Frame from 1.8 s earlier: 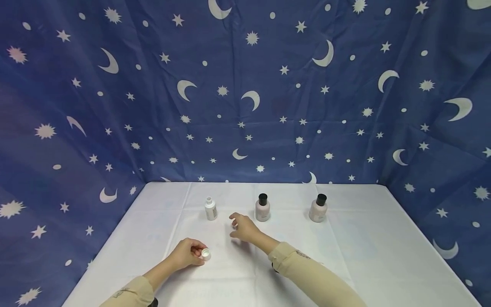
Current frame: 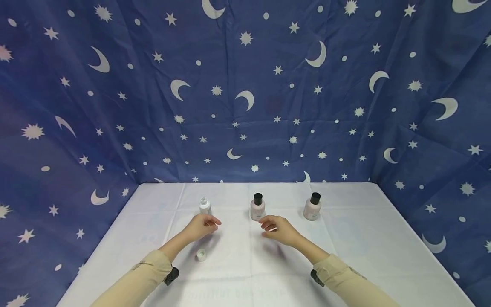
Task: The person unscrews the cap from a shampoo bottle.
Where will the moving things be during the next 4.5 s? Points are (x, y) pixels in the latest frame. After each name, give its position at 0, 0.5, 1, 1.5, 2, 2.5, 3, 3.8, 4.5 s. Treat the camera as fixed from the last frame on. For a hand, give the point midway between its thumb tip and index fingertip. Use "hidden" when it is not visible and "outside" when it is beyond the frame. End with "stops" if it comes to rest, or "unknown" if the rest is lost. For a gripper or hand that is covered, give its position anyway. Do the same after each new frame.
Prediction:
left hand: (218, 226) (233, 210) (242, 200) (252, 193) (257, 190) (258, 195) stops
right hand: (260, 228) (266, 225) (270, 221) (270, 216) (267, 207) (257, 207) stops

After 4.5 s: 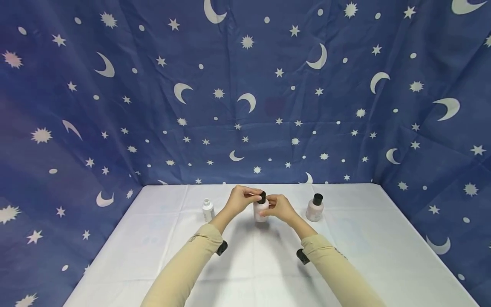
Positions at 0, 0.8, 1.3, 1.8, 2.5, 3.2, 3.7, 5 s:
pale pink shampoo bottle: (261, 211) (263, 219) (260, 228) (262, 241) (262, 247) (265, 231) (267, 232) (269, 239)
black shampoo bottle cap: (262, 197) (264, 205) (263, 213) (262, 223) (261, 231) (263, 215) (266, 211) (267, 219)
left hand: (261, 195) (262, 206) (263, 217) (260, 227) (266, 232) (269, 215) (271, 208) (271, 224)
right hand: (259, 206) (261, 214) (258, 225) (260, 235) (261, 241) (263, 224) (265, 222) (264, 237)

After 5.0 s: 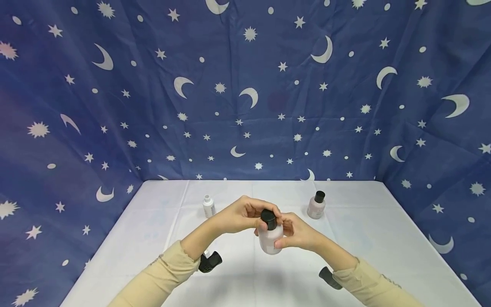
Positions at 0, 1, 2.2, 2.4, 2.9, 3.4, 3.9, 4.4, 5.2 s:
pale pink shampoo bottle: (271, 239) (270, 221) (267, 228) (267, 227) (269, 224) stops
black shampoo bottle cap: (269, 219) (267, 205) (263, 217) (263, 217) (262, 212) (262, 212) (263, 216) (263, 216) (264, 212)
left hand: (273, 223) (273, 203) (264, 215) (263, 217) (263, 216) (267, 211) (264, 214) (264, 217) (263, 206)
right hand: (266, 236) (264, 215) (261, 226) (260, 226) (261, 223) (263, 222) (263, 224) (263, 226) (265, 222)

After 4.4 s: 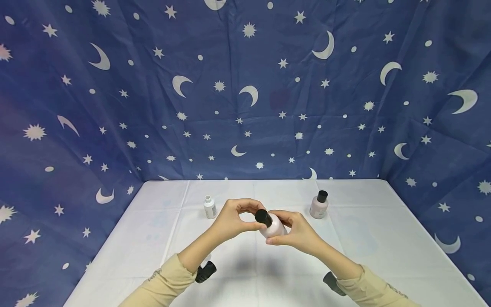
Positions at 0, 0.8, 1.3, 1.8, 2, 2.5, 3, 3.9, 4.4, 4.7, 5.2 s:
left hand: (265, 219) (263, 208) (263, 213) (259, 221) (260, 220) (264, 208) (263, 211) (263, 212) (267, 203) (263, 203) (260, 212)

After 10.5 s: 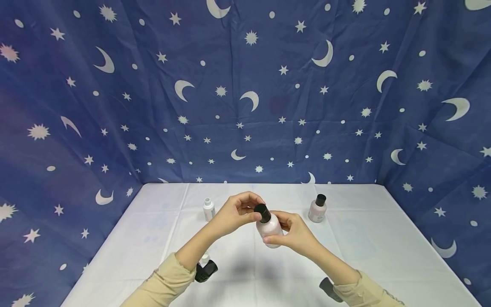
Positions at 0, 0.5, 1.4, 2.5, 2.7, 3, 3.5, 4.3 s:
black shampoo bottle cap: (262, 212) (262, 212) (260, 213) (257, 210) (256, 209) (256, 209) (255, 208) (252, 204)
left hand: (263, 210) (259, 203) (259, 205) (257, 209) (257, 208) (258, 207) (255, 206) (252, 205)

